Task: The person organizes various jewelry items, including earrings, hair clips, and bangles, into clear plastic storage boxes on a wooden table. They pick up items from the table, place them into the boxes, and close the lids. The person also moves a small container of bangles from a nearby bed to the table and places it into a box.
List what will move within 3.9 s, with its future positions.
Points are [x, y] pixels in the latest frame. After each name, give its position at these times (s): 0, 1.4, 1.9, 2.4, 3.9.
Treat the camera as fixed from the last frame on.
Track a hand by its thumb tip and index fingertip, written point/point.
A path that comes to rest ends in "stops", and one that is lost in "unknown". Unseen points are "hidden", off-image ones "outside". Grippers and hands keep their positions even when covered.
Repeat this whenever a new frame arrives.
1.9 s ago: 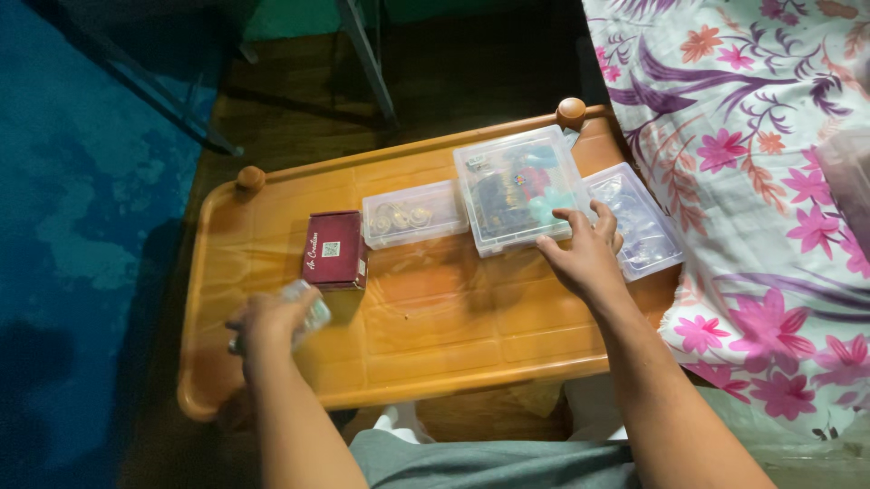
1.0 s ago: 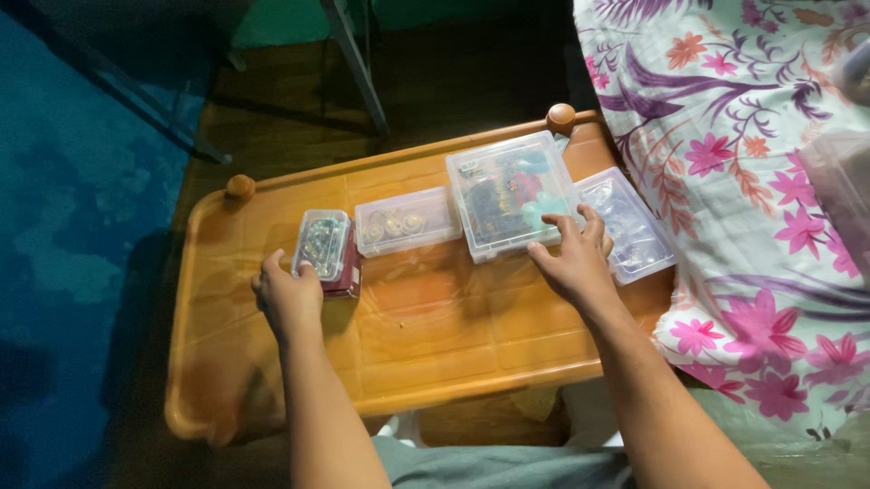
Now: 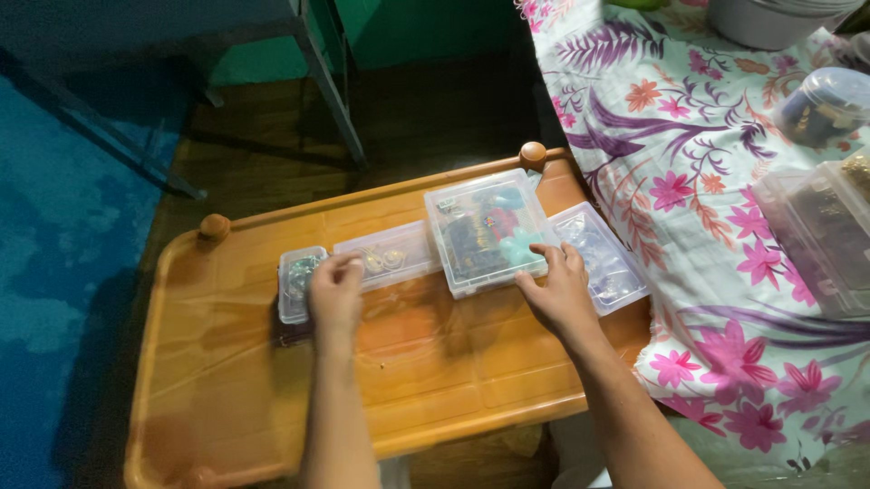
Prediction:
left hand: [358, 261]/[358, 257] [489, 312]/[486, 265] [563, 160]/[537, 61] outside outside
right hand: [519, 277]/[536, 248] [528, 293]/[535, 259] [731, 227]/[724, 151] outside outside

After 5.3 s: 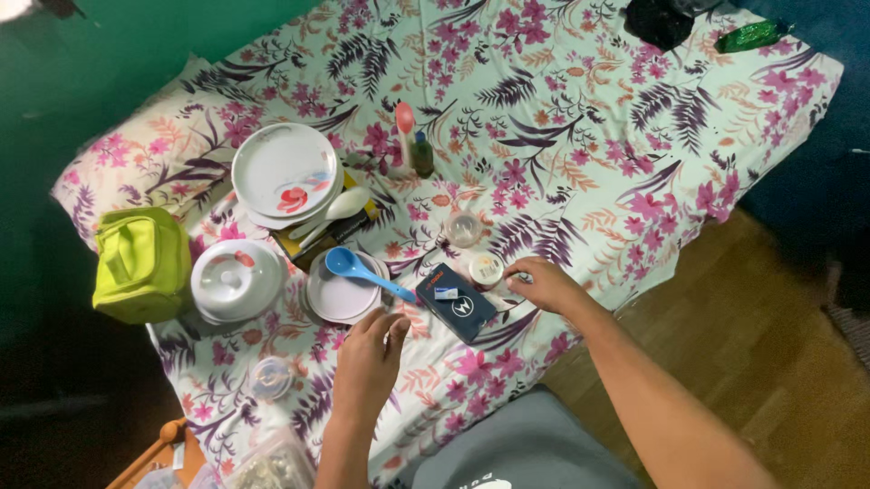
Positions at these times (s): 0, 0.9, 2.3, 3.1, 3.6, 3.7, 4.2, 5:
small clear round container: [464, 230] [464, 230] [450, 273] [364, 389] [354, 385] stops
small round white-lidded container: [485, 269] [485, 269] [474, 261] [398, 351] stops
dark blue Motorola phone box: [455, 302] [455, 302] [455, 302] [455, 302] [463, 295] [464, 296] [467, 319] [446, 304]
left hand: [404, 325]/[398, 323] [465, 250]/[461, 239] [451, 280]/[433, 277] [371, 404]/[365, 409] [383, 349]/[371, 342] [391, 343]/[382, 336] [398, 354]/[394, 347] [382, 364]/[381, 355]
right hand: [509, 287]/[507, 278] [520, 261]/[517, 254] [476, 280]/[467, 238] [418, 363]/[408, 338] [468, 334]/[482, 286] [472, 334]/[482, 287] [501, 342]/[473, 302] [513, 319]/[504, 308]

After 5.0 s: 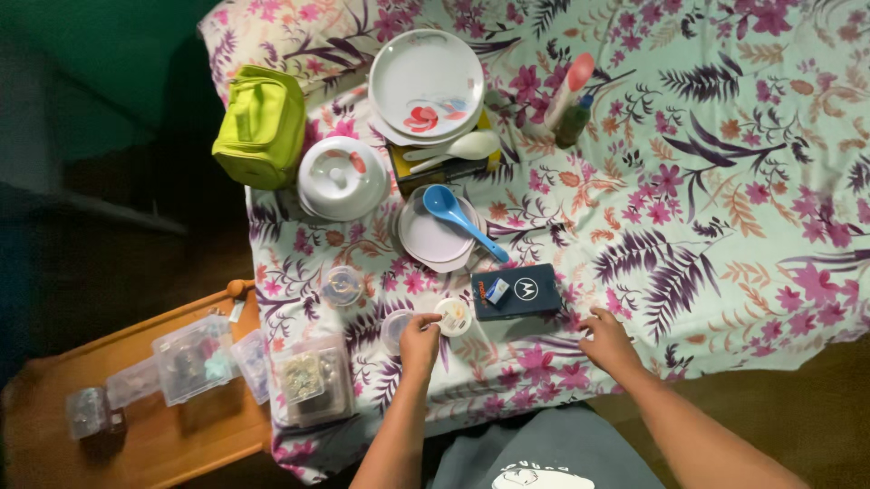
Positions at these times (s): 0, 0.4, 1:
left hand: [434, 326]/[435, 316] [405, 337]/[413, 327] [402, 405]/[401, 390]
right hand: [583, 340]/[578, 324] [531, 290]/[524, 285] [527, 310]/[515, 304]

